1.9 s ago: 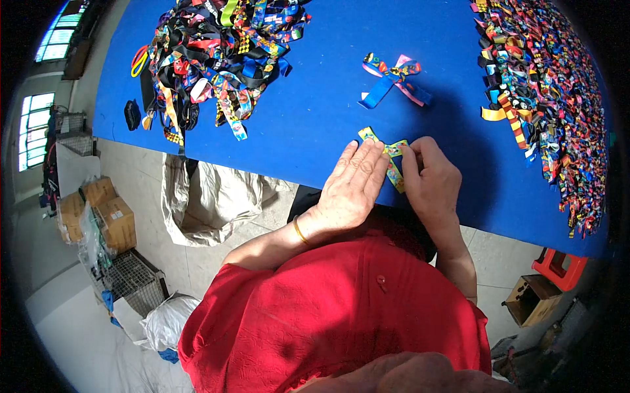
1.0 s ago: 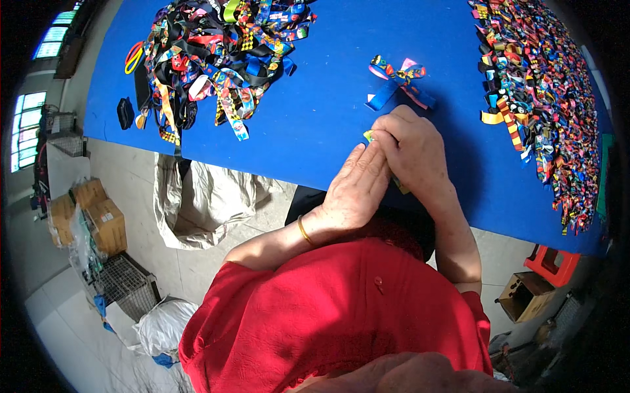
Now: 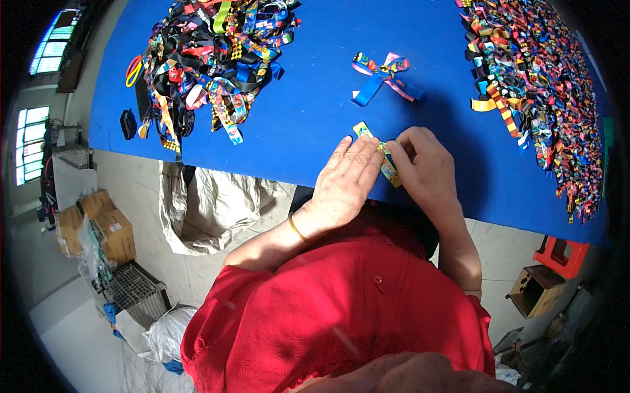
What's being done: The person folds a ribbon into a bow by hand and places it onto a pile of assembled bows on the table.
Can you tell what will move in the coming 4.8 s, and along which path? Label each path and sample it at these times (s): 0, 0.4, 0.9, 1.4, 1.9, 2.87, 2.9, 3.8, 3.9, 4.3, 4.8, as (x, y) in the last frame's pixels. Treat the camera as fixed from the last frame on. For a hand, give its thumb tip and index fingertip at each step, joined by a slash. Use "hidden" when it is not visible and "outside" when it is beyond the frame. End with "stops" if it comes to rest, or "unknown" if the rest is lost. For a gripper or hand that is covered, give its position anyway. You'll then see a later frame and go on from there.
yellow-green patterned ribbon bow: (380, 147) (380, 147) (375, 147) (386, 119) (387, 77) (380, 73) stops
left hand: (368, 180)/(379, 151) (367, 180)/(380, 150) (348, 168)/(364, 144) (363, 131)/(354, 102) (375, 77)/(369, 72) (372, 74)/(357, 81) (372, 74)/(357, 82) (335, 127)/(328, 125) (338, 134)/(331, 131) (339, 142)/(333, 134) (342, 139)/(337, 130)
right hand: (390, 147)/(401, 149) (393, 142)/(404, 144) (386, 146)/(395, 142) (403, 123)/(410, 117) (399, 74)/(406, 70) (392, 65)/(398, 64) (393, 64)/(398, 64) (413, 147)/(417, 138) (413, 147)/(416, 136) (408, 150)/(412, 140) (422, 86)/(423, 80)

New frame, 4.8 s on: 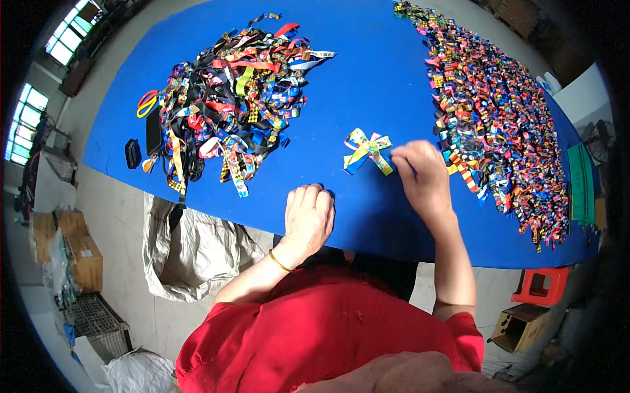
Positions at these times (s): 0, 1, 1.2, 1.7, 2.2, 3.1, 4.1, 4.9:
yellow-green patterned ribbon bow: (368, 147) (370, 151) (369, 152) (368, 154) (369, 157) (368, 158) (347, 228) (345, 229)
stack of blue and pink ribbon bows: (367, 150) (367, 154) (366, 155) (366, 157) (366, 160) (364, 160) (342, 229) (339, 229)
left hand: (330, 203)/(327, 195) (335, 205)/(332, 197) (333, 207)/(330, 199) (333, 206)/(330, 200) (334, 205)/(331, 198) (336, 204)/(330, 186) (340, 232)/(342, 216) (338, 234)/(339, 218)
right hand: (398, 160)/(399, 155) (372, 149)/(372, 140) (372, 151)/(371, 145) (373, 154)/(370, 147) (375, 157)/(377, 150) (377, 162)/(381, 152) (358, 228)/(358, 221) (357, 231)/(357, 222)

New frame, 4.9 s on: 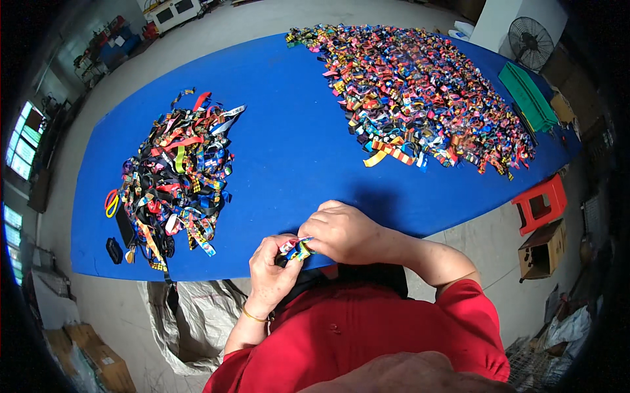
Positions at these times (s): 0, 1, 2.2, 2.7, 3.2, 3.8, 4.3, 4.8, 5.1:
yellow-green patterned ribbon bow: (302, 249) (318, 215) (329, 193) (329, 192) (334, 191) (329, 206) (328, 218) (328, 177) (328, 85)
stack of blue and pink ribbon bows: (293, 250) (315, 215) (328, 192) (328, 191) (333, 189) (325, 201) (321, 216) (321, 173) (323, 82)
left hand: (299, 255)/(292, 241) (295, 243)/(296, 239) (295, 231)/(294, 228) (295, 232)/(294, 229) (301, 232)/(296, 226) (289, 246)/(269, 221) (286, 267)/(267, 240) (280, 213)/(270, 195) (277, 118)/(263, 110)
right hand: (310, 245)/(307, 238) (326, 217)/(326, 211) (337, 193)/(341, 187) (334, 193)/(339, 188) (340, 193)/(346, 186) (340, 206)/(340, 200) (337, 224)/(340, 218) (336, 183)/(339, 180) (340, 90)/(339, 83)

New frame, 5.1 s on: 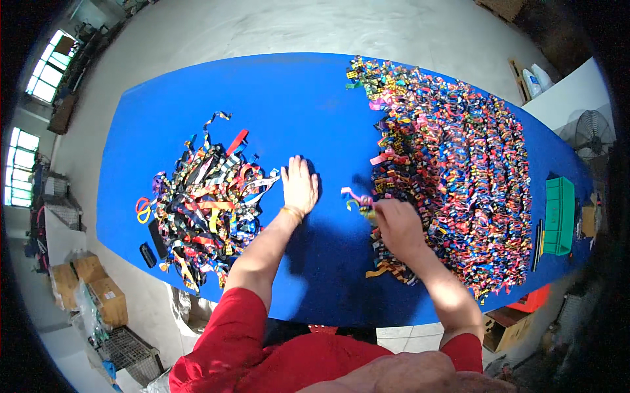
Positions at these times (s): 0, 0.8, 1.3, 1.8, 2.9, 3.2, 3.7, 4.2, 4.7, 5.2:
yellow-green patterned ribbon bow: (366, 208) (342, 114) (356, 93) (361, 88) stops
stack of blue and pink ribbon bows: (363, 202) (337, 109) (354, 89) (360, 85) stops
right hand: (376, 215)/(378, 209) (347, 115)/(348, 112) (360, 96)/(362, 96) (369, 92)/(372, 90) (373, 88)/(372, 87) (376, 90)/(375, 84) (323, 281)/(317, 275) (339, 333)/(332, 325) (352, 329)/(331, 325) (349, 328)/(330, 325)

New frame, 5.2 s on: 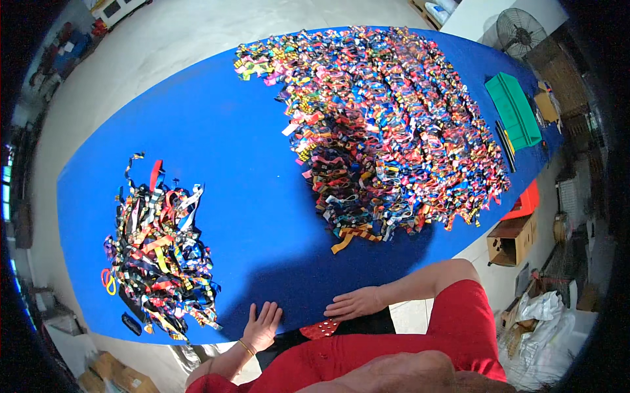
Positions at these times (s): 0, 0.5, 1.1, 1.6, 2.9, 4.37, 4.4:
left hand: (274, 333)/(277, 311) (274, 328)/(277, 314) (273, 316)/(275, 300) (267, 309)/(275, 293) (308, 318)/(315, 297) outside outside
right hand: (352, 313)/(331, 319) (353, 319)/(336, 319) (349, 305)/(332, 309) (349, 288)/(327, 307) (349, 298)/(336, 306) (354, 302)/(345, 307) (354, 302)/(345, 307)

